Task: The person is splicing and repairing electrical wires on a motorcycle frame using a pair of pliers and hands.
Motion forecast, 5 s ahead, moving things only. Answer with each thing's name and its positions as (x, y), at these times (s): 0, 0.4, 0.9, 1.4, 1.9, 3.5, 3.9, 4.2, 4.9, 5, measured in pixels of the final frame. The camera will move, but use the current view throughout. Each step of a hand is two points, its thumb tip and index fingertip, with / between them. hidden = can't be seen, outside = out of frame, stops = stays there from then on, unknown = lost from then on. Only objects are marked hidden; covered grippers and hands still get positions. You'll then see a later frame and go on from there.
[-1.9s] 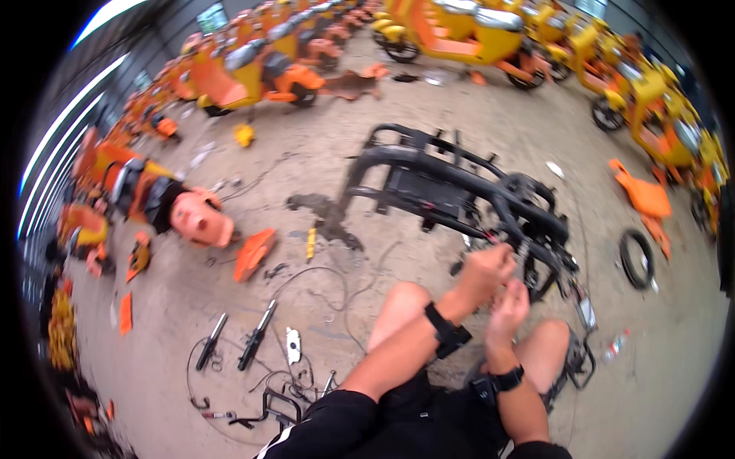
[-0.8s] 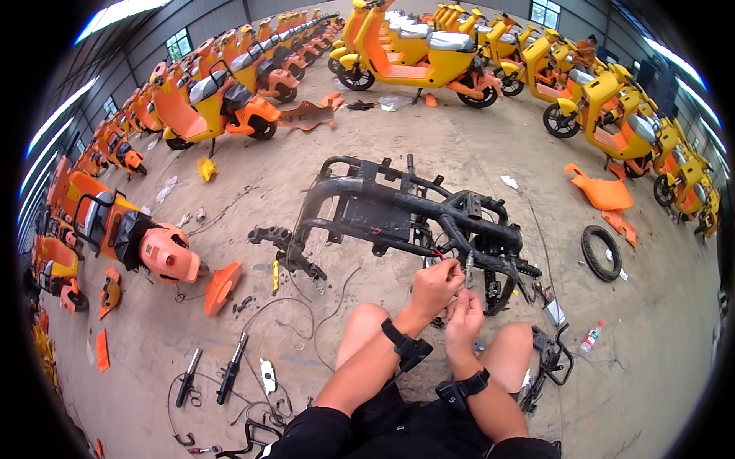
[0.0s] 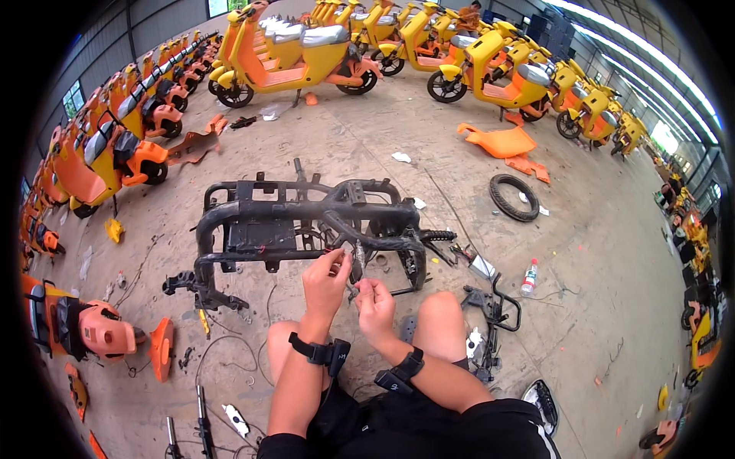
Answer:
metal rod tool with red cap and coiled silver wire: (361, 263) (360, 261) (360, 265) (352, 265) (345, 269) (355, 270) stops

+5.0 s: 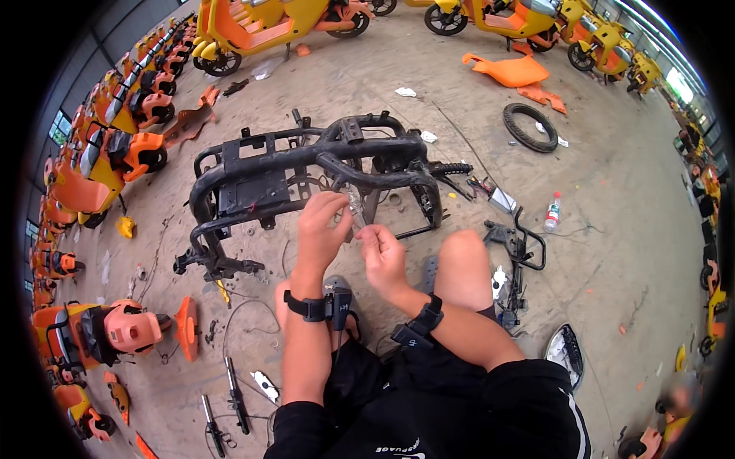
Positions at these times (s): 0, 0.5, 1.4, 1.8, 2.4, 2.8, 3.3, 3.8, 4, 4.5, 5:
left hand: (345, 210)/(345, 199) (342, 209)/(341, 199) (339, 207)/(339, 197) (340, 206)/(340, 197) (339, 202)/(338, 193) (333, 199)/(333, 192) (341, 207)/(343, 195) (338, 204)/(339, 197) (337, 204)/(337, 197) (322, 205)/(322, 198) (351, 206)/(345, 191)

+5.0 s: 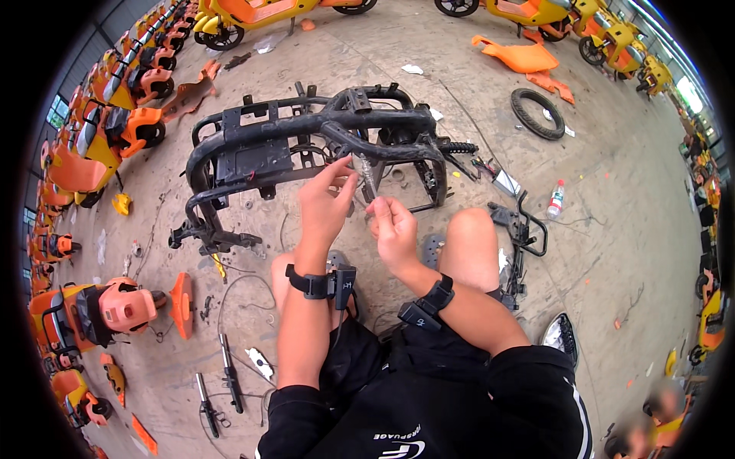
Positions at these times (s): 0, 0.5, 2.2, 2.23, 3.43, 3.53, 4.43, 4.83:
metal rod tool with red cap and coiled silver wire: (369, 180) (370, 179) (368, 180) (368, 180) (368, 182) (366, 181) (364, 189) (356, 190)
left hand: (356, 178)/(351, 162) (352, 174)/(352, 168) (352, 173)/(354, 166) (351, 173)/(354, 166) (347, 173)/(348, 165) (345, 174)/(346, 166) (348, 175)/(348, 171) (337, 175)/(340, 168)
right hand: (380, 199)/(370, 214) (381, 198)/(372, 213) (379, 200)/(369, 215) (379, 200)/(369, 215) (374, 201)/(364, 216) (372, 201)/(362, 216) (374, 202)/(364, 215) (366, 202)/(356, 213)

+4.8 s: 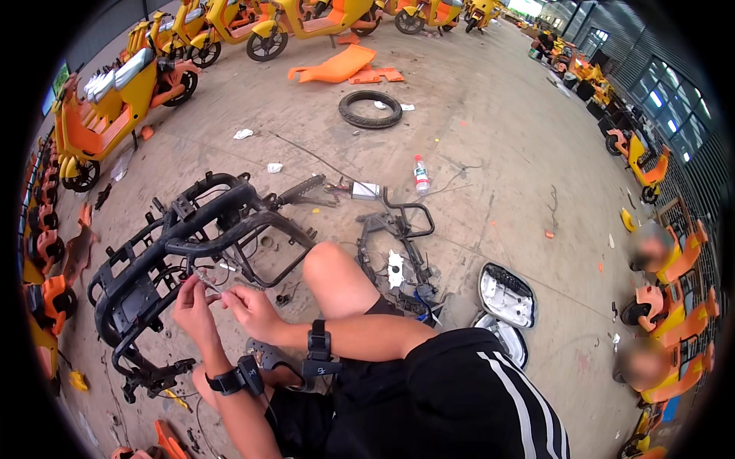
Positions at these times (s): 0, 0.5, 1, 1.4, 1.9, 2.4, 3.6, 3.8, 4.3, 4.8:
metal rod tool with red cap and coiled silver wire: (214, 289) (211, 288) (214, 295) (210, 284) (209, 280) (205, 275) (217, 269) (217, 272) (215, 271) (214, 277)
left hand: (198, 282)/(197, 274) (194, 282)/(194, 274) (199, 289)/(201, 285) (220, 289)/(224, 290) (214, 284)/(221, 282) (207, 281)/(218, 279) (221, 277)/(222, 283) (219, 285)/(222, 291) (214, 287)/(218, 286) (213, 291)/(217, 288)
right hand: (225, 295)/(225, 307) (224, 294)/(223, 306) (227, 298)/(226, 311) (227, 300)/(221, 297) (229, 298)/(221, 295) (229, 306)/(228, 314) (286, 286)/(284, 290) (246, 240)/(240, 235) (210, 277)/(205, 268) (208, 282)/(205, 276)

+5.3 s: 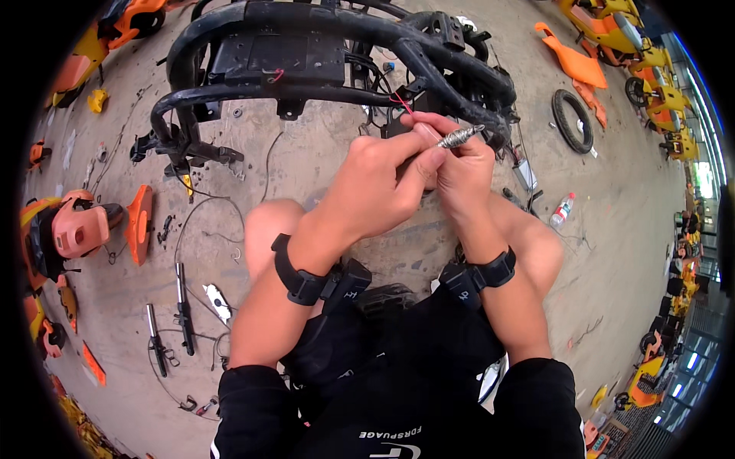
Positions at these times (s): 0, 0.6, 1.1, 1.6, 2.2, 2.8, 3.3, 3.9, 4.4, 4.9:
metal rod tool with red cap and coiled silver wire: (457, 138) (445, 146) (439, 147) (435, 150) (437, 157) (436, 164) (414, 166) (408, 166) (428, 157) (444, 157)
left hand: (437, 157)/(430, 160) (430, 163)/(416, 168) (425, 165)/(410, 169) (419, 166)/(406, 172) (418, 172)/(407, 178) (413, 180)/(398, 185) (399, 176)/(383, 184) (395, 178)/(378, 185) (412, 177)/(416, 175) (421, 185)/(424, 174)
right hand: (418, 130)/(413, 118) (423, 139)/(427, 121) (409, 136)/(420, 121) (411, 135)/(424, 121) (427, 139)/(424, 124) (424, 141)/(421, 125) (413, 142)/(419, 132) (409, 134)/(411, 124) (426, 157)/(406, 155) (437, 164)/(415, 161)

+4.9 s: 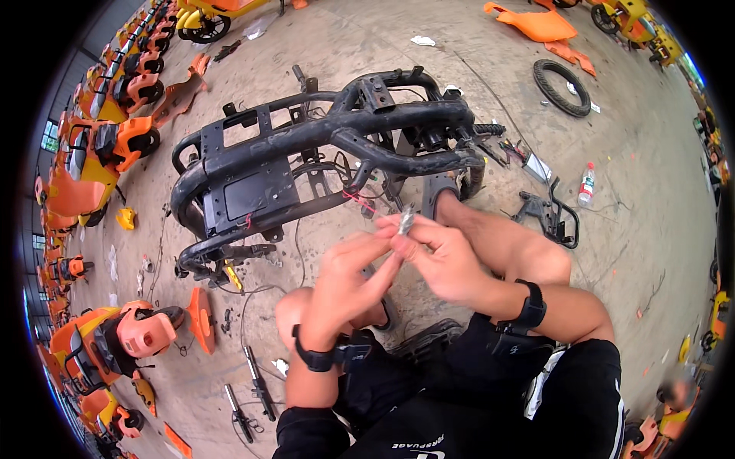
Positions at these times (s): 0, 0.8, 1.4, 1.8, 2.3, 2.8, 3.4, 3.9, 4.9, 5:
metal rod tool with red cap and coiled silver wire: (405, 225) (397, 227) (395, 229) (395, 234) (392, 233) (393, 230) (390, 227) (388, 232) (389, 231) (383, 234)
left hand: (395, 257)/(395, 246) (369, 216)/(370, 204) (369, 220)/(371, 212) (356, 222)/(353, 203) (369, 216)/(367, 206) (368, 214)/(369, 203) (353, 209)/(353, 199) (363, 216)/(364, 205) stops
right hand: (396, 239)/(382, 239) (392, 238)/(380, 250) (393, 239)/(382, 253) (391, 246)/(384, 261) (389, 248)/(384, 265) (391, 244)/(383, 263) (389, 245)/(383, 265) (387, 253)/(384, 269) stops

